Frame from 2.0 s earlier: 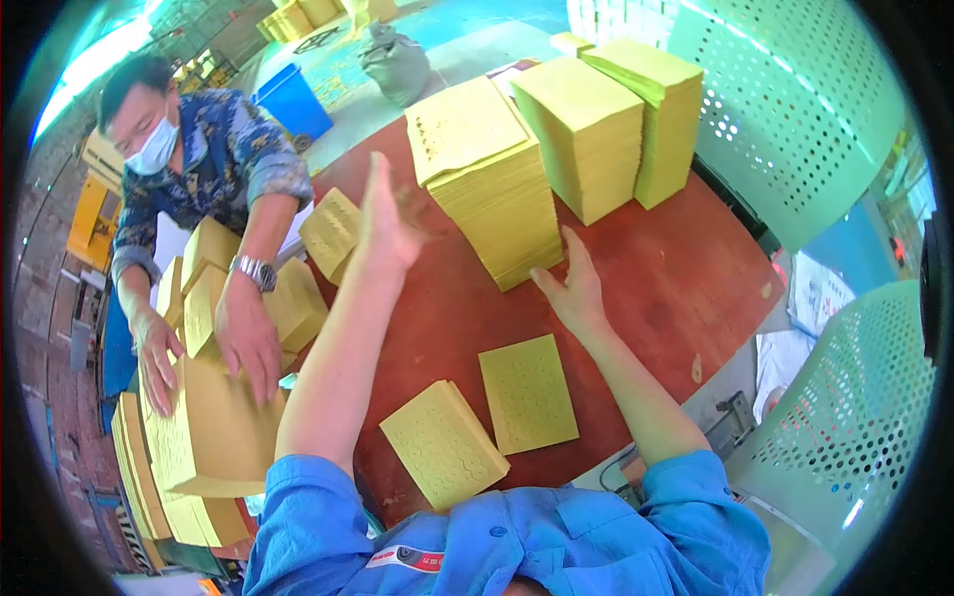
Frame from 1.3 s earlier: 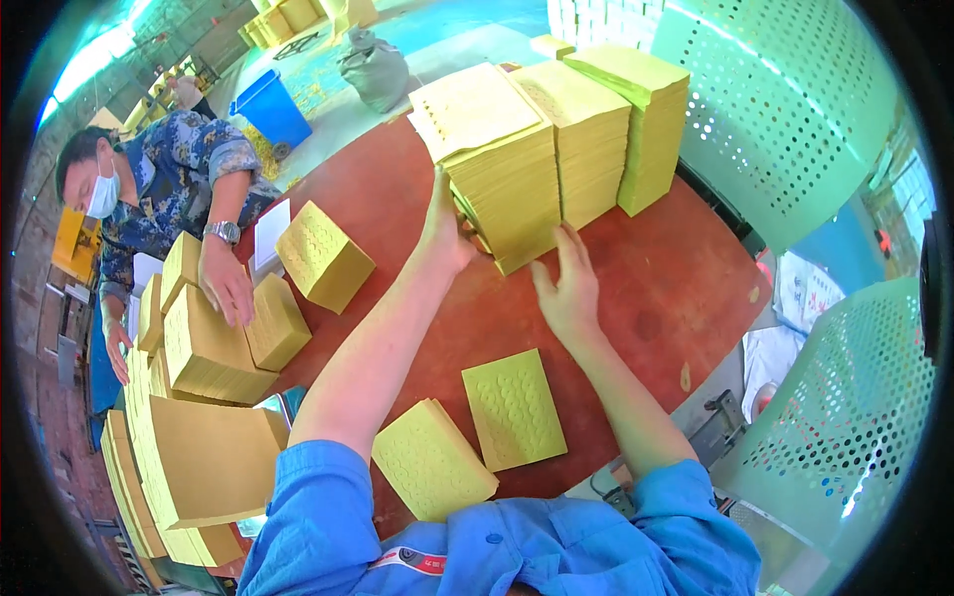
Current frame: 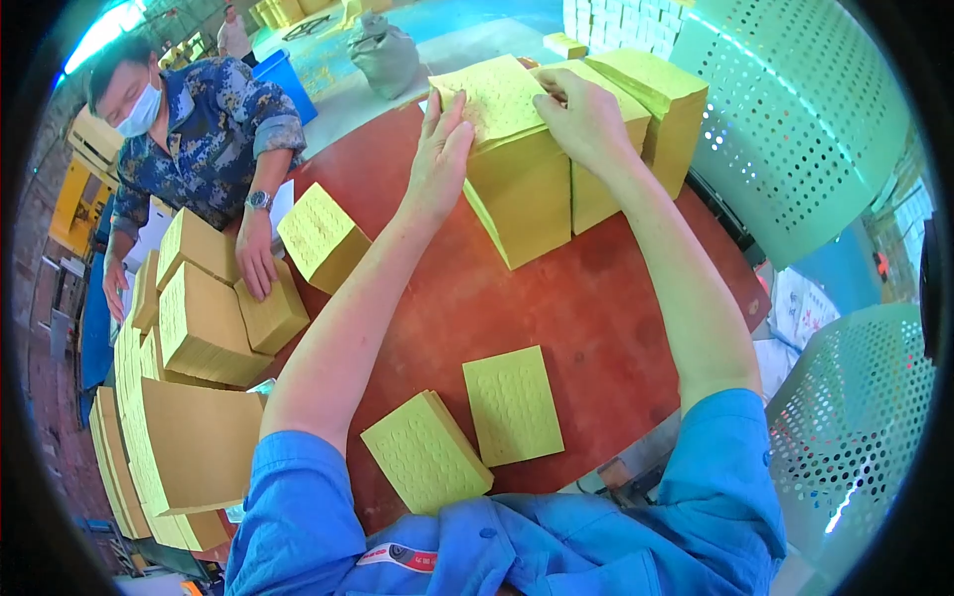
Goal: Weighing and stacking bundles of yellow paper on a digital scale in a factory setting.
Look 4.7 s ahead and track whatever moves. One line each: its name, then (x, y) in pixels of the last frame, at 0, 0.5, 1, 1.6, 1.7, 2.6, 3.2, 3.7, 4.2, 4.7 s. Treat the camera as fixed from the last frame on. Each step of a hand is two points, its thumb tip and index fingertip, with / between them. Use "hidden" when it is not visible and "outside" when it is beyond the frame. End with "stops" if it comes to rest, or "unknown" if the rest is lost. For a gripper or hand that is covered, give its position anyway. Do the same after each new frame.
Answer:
tall yellow paper stack: (510, 164) (501, 154) (530, 161) stops
short yellow paper stack: (426, 451) (426, 451) (426, 451) (426, 451) (426, 451) (426, 451) (426, 451) (426, 494) (427, 486) (435, 480)
thin yellow paper bundle: (513, 405) (513, 405) (513, 405) (513, 405) (513, 405) (513, 405) (513, 405) (513, 405) (516, 406) (540, 451)
left hand: (463, 125)/(456, 98) (436, 127)/(477, 148) (542, 365)/(561, 313) (191, 522)/(171, 509) (192, 517)/(170, 503) (231, 543)/(200, 526) (198, 530)/(174, 516) (419, 500)/(385, 455) (443, 489)/(416, 454) (451, 480)/(424, 444)
right hand: (541, 103)/(538, 83) (543, 262)/(542, 243) (603, 222)/(605, 210) (310, 584)/(300, 580) (309, 587)/(302, 581) (284, 580)/(286, 575) (489, 450)/(500, 423) (462, 491)/(479, 466) (547, 434)/(571, 411) (574, 474)/(571, 467)

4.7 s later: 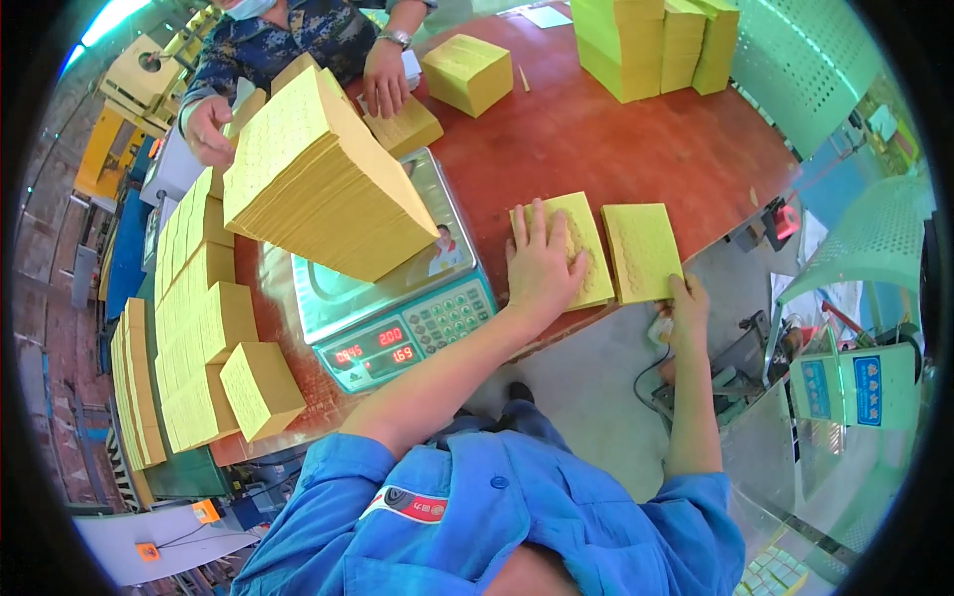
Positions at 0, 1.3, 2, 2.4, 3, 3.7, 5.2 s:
short yellow paper stack: (566, 250) (562, 231) stops
thin yellow paper bundle: (642, 252) (542, 88) (456, 59) (457, 60) (462, 56) (451, 56) (451, 56)
left hand: (579, 256)/(556, 216) (503, 108)/(481, 86) (472, 145)/(459, 146) (446, 89)/(438, 97) (439, 86)/(432, 88) (445, 89)/(439, 91) (341, 481)/(350, 473)
right hand: (672, 276)/(667, 275) (551, 64)/(550, 65) (468, 51)/(471, 54) (480, 50)/(481, 51) (485, 55)/(480, 54) (521, 80)/(515, 77) (476, 442)/(464, 441)

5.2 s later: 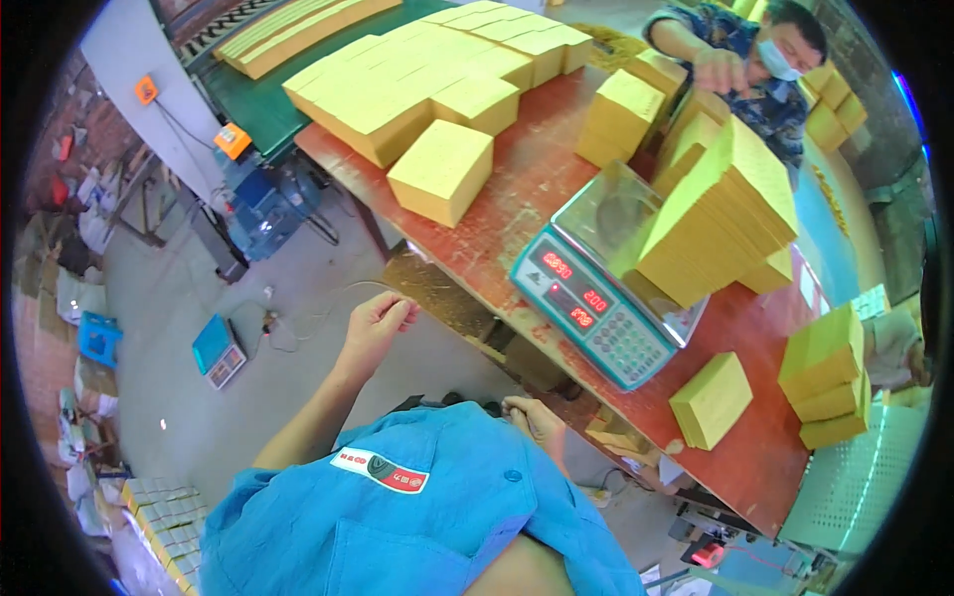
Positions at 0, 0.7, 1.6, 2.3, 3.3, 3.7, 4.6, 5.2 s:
thick embossed yellow paper stack: (619, 116) (619, 116) (619, 116) (619, 116) (619, 116) (619, 116) (457, 198) (429, 239)
left hand: (403, 302)/(413, 307) (340, 203)/(350, 204) (373, 136)/(386, 143) (416, 155)/(428, 141) (510, 96)/(511, 94) (615, 84)/(600, 97) (443, 156)/(455, 171) (382, 176)/(402, 196)
right hand: (514, 413)/(512, 403) (438, 349)/(439, 342) (392, 312)/(401, 306) (385, 311)/(392, 305) (531, 261)/(527, 250) (670, 133)/(662, 148) (479, 260)/(495, 254) (454, 306)/(447, 300)

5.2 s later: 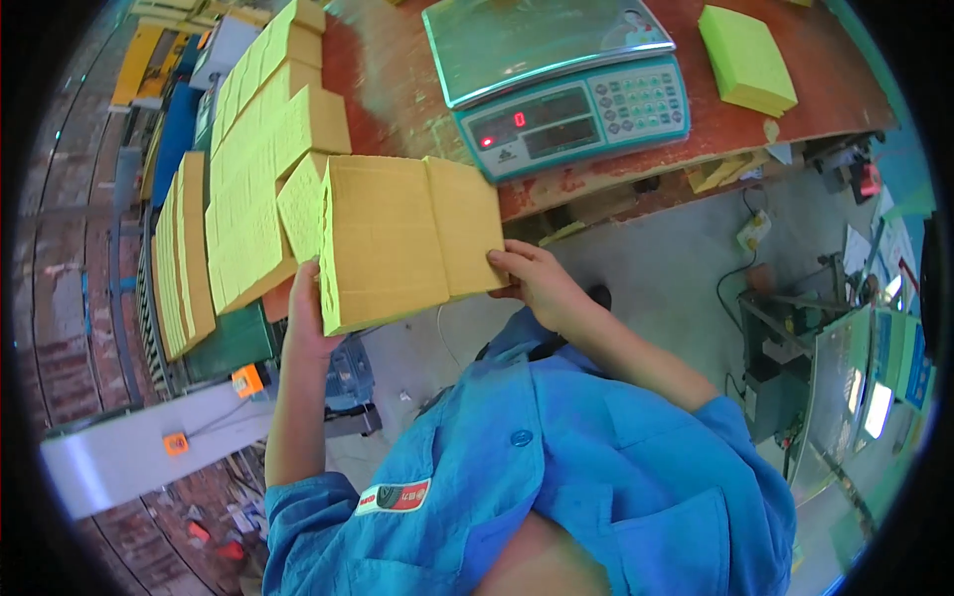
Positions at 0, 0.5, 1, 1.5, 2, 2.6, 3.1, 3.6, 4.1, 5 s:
thick embossed yellow paper stack: (408, 241) (381, 190) outside outside stops
small embossed yellow paper bundle: hidden hidden hidden hidden hidden hidden hidden hidden (750, 30) outside
left hand: (320, 261)/(352, 248) (273, 234)/(306, 201) outside outside (334, 251)/(299, 236) (321, 259)/(304, 233) (634, 134)/(645, 96) (743, 94)/(750, 70) (749, 85)/(750, 53) outside
right hand: (492, 253)/(483, 255) (502, 169)/(497, 128) outside/(547, 3) (676, 110)/(652, 108) (633, 188)/(615, 180) (573, 255)/(566, 243) (795, 144)/(787, 129) (810, 196)/(803, 183) (773, 55)/(754, 53) outside

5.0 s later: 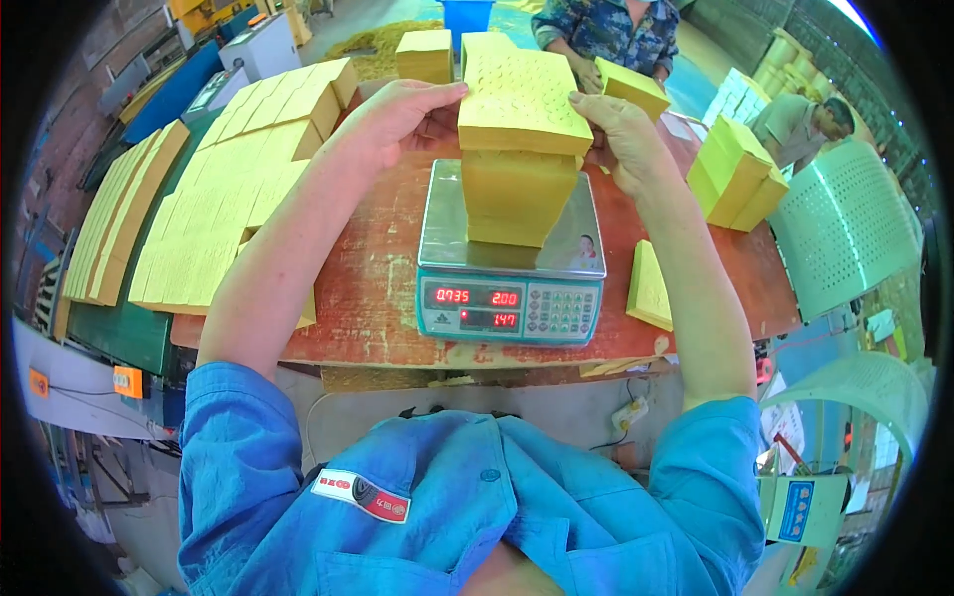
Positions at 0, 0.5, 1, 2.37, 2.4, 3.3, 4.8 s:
short yellow paper stack: (648, 286) (648, 286) (648, 286) (648, 286) (648, 286) (679, 305) (663, 286)
left hand: (469, 85)/(468, 103) (471, 100)/(472, 119) (450, 99)/(454, 124) (629, 329)/(630, 318) (638, 329)/(642, 315) (676, 353)/(672, 317) (666, 314)/(656, 264)
right hand: (571, 95)/(565, 110) (574, 108)/(565, 121) (587, 116)/(577, 122) (720, 316)/(715, 304) (723, 327)/(718, 315) (680, 345)/(694, 329) (675, 300)/(671, 280)

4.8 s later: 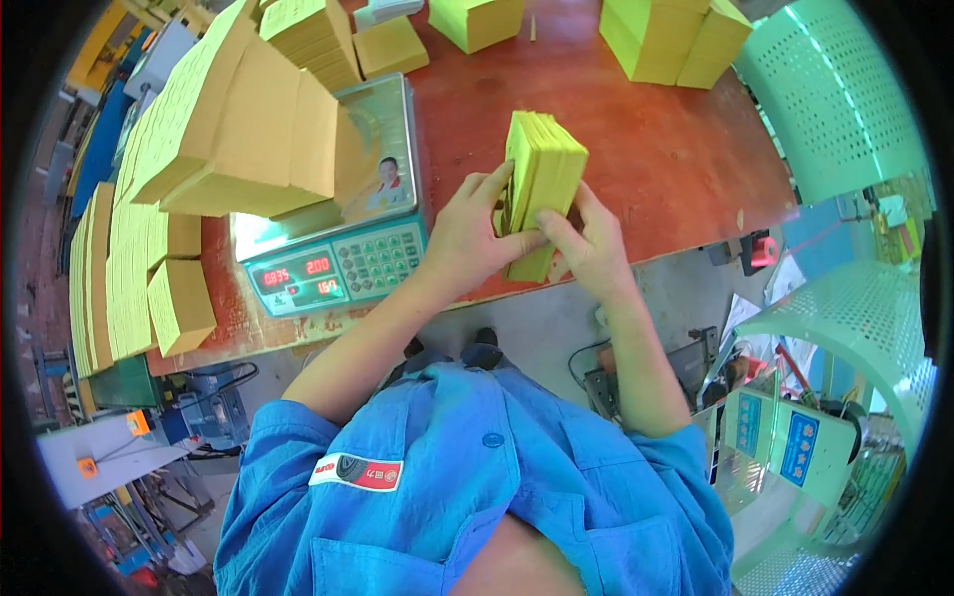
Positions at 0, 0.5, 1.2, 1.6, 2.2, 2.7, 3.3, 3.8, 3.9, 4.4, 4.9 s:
short yellow paper stack: (540, 191) (551, 218) (596, 209) (584, 226) stops
small embossed yellow paper bundle: hidden hidden hidden (602, 186) (396, 145) (154, 83) (190, 78) hidden hidden hidden (155, 106)
left hand: (539, 236)/(514, 164) (518, 220)/(528, 213) (585, 272)/(590, 257) (582, 229)/(581, 219) (294, 216)/(337, 190) (126, 104)/(141, 105) (152, 102)/(170, 104) (133, 124)/(162, 114) (134, 133)/(161, 128) (139, 120)/(163, 104) (150, 151)/(150, 120)
right hand: (544, 215)/(551, 180) (576, 195)/(560, 209) (652, 293)/(648, 279) (665, 256)/(637, 245) (539, 187)/(519, 127) (174, 65)/(197, 65) (216, 42)/(247, 42) (357, 52)/(364, 49) (375, 63)/(373, 63) (392, 85)/(387, 86) (393, 110)/(384, 105)

